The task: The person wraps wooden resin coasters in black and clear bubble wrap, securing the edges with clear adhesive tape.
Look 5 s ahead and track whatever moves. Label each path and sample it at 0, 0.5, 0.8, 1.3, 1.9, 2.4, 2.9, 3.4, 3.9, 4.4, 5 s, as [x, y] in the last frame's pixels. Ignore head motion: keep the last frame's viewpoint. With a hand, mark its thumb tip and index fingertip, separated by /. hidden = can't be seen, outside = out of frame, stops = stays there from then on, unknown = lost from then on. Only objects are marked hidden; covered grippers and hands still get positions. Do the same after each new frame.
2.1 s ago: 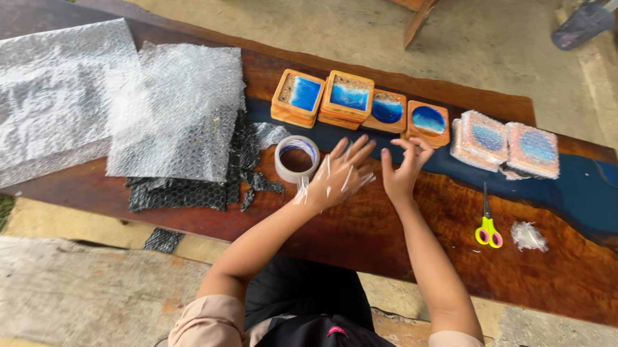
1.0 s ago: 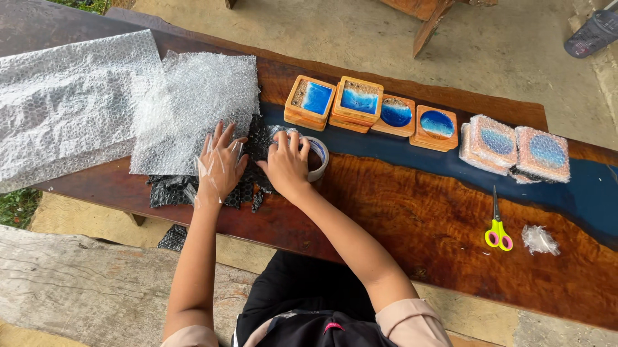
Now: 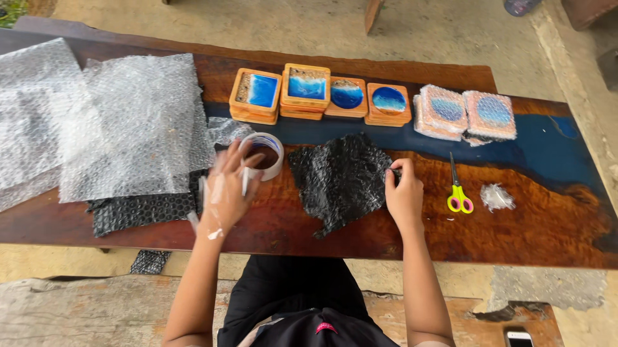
torn black bubble wrap piece: [340, 181] [356, 175] [353, 173] [363, 170] [360, 169] [363, 197] [343, 181] [338, 174] [337, 164] [335, 166] [361, 178]
wooden coaster with round blue resin: [388, 99] [388, 99] [388, 99] [388, 99] [389, 98] [371, 172] [371, 186] [365, 179] [359, 174] [361, 167] [361, 167]
left hand: [261, 175]/[264, 158] [335, 196]/[339, 179] [342, 190]/[342, 173] [330, 180]/[333, 165] [324, 174]/[328, 159] [324, 176]/[329, 160] [329, 190]/[330, 178] [324, 185]/[325, 172] [328, 178]/[331, 160] [323, 169]/[328, 153] [323, 167]/[328, 152]
right hand: [389, 172]/[394, 168] [396, 190]/[403, 168] [362, 174]/[363, 158] [390, 118]/[394, 102] [390, 117]/[391, 113] [379, 142]/[370, 143] [377, 160]/[371, 162] [369, 157]/[365, 158] [365, 151]/[365, 150] [366, 167]/[363, 166] [341, 189]/[346, 190]

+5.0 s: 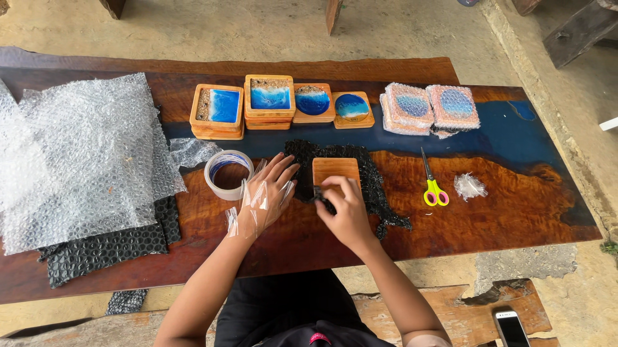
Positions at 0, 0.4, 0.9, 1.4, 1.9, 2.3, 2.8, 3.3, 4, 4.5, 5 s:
torn black bubble wrap piece: [333, 193] [330, 185] [329, 185] [331, 186] [328, 182] [329, 190] [329, 179] [328, 184] [328, 178] stops
left hand: [296, 181]/[299, 165] [303, 187]/[307, 170] [314, 199]/[316, 196] [297, 197]/[304, 179] [302, 182]/[306, 180] [324, 180]/[325, 182] [328, 184]/[324, 170] [323, 190]/[329, 170] [329, 193]/[330, 173] [330, 194]/[326, 187] [329, 193]/[325, 188]
right hand: [317, 201]/[322, 201] [326, 191]/[336, 192] [328, 190]/[337, 191] [329, 191]/[337, 191] [326, 188]/[337, 189] [331, 188]/[341, 177] [336, 186]/[338, 181] [342, 176]/[337, 180] [333, 183]/[343, 180] [340, 219]/[348, 214] [338, 211]/[340, 211]

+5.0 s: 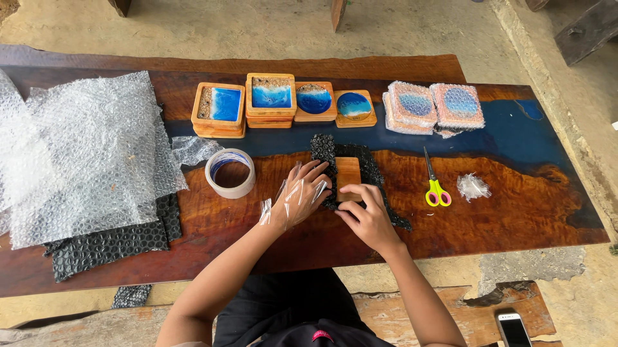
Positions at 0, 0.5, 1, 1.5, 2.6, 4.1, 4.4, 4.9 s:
torn black bubble wrap piece: [332, 177] [334, 178] [332, 179] [333, 177] [342, 192] [364, 179] stops
left hand: [329, 192]/[326, 187] [333, 198]/[326, 189] [326, 195]/[322, 189] [329, 193]/[325, 189] [329, 196]/[336, 167] [327, 200]/[337, 198] stops
right hand: [338, 211]/[340, 210] [341, 198]/[344, 198] [341, 196]/[346, 197] [338, 191]/[345, 189] [358, 197]/[364, 197] [408, 206]/[408, 203] [370, 209]/[368, 195] [365, 198]/[390, 196]

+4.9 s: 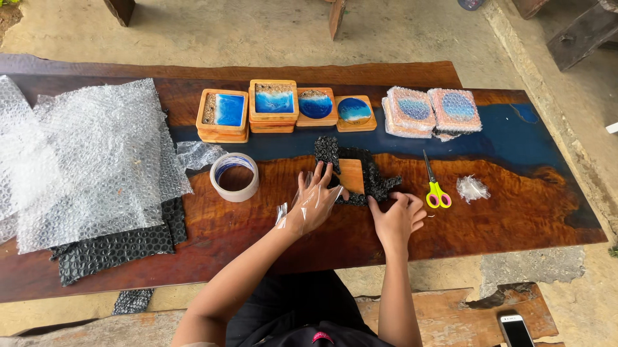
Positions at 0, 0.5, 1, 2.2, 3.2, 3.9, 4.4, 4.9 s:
torn black bubble wrap piece: [367, 181] [366, 178] [367, 179] [349, 179] [342, 170] [331, 178] stops
left hand: [330, 202]/[341, 199] [329, 204]/[343, 197] [328, 206]/[342, 195] [328, 204]/[348, 173] [332, 203]/[350, 163] [323, 191]/[339, 172] [328, 189]/[335, 173] [328, 190]/[337, 171]
right hand: [369, 200]/[392, 198] [373, 196]/[381, 193] [367, 195]/[389, 187] [355, 198]/[361, 189] [338, 191]/[347, 195] [337, 184]/[344, 188] [336, 185]/[339, 189] [339, 188]/[354, 183]

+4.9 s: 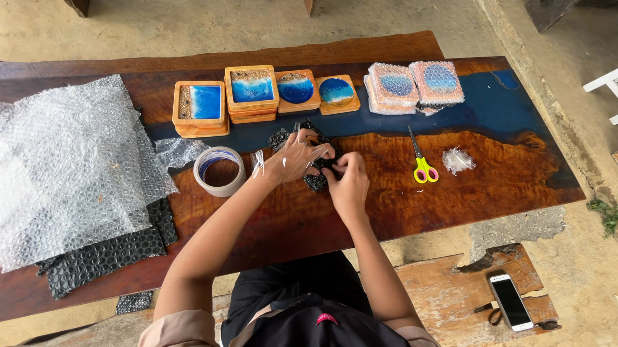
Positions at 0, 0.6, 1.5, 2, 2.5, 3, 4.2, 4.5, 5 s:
clear tape strip: hidden hidden [313, 160] [313, 161] [307, 158] hidden hidden [336, 161] hidden
left hand: [317, 176]/[324, 155] [318, 174]/[321, 166] [318, 177]/[312, 165] [318, 176]/[313, 164] [320, 169]/[310, 160] [318, 169]/[309, 161] [319, 176]/[315, 162] [320, 177]/[324, 163] [318, 175]/[324, 142]
right hand: [327, 173]/[342, 166] [332, 163]/[338, 163] [323, 156]/[327, 159] [313, 160]/[324, 168] [305, 160]/[304, 155] [306, 164]/[307, 165] [332, 156]/[315, 165] [345, 158]/[335, 145] [330, 167]/[334, 140]

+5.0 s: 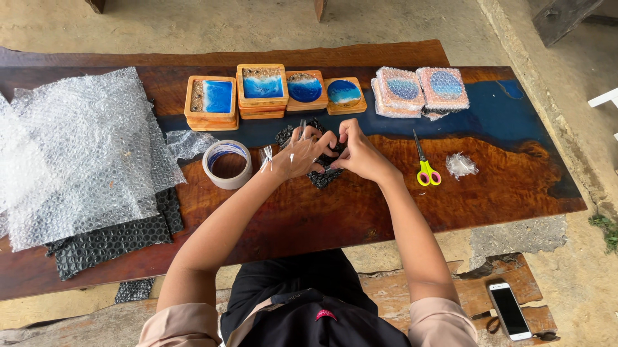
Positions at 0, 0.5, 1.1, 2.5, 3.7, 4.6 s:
torn black bubble wrap piece: [324, 159] [323, 160] [326, 159] [321, 158] [306, 152] [318, 153]
clear tape strip: hidden hidden hidden hidden [301, 154] [336, 112]
left hand: [324, 173]/[332, 141] [323, 174]/[327, 145] [324, 173]/[329, 142] [323, 175]/[328, 143] [300, 177]/[310, 173] [305, 180]/[312, 163]
right hand: [336, 164]/[342, 138] [330, 168]/[333, 136] [340, 162]/[349, 136] [340, 162]/[343, 151] [297, 151]/[310, 147] [344, 109]/[347, 105]

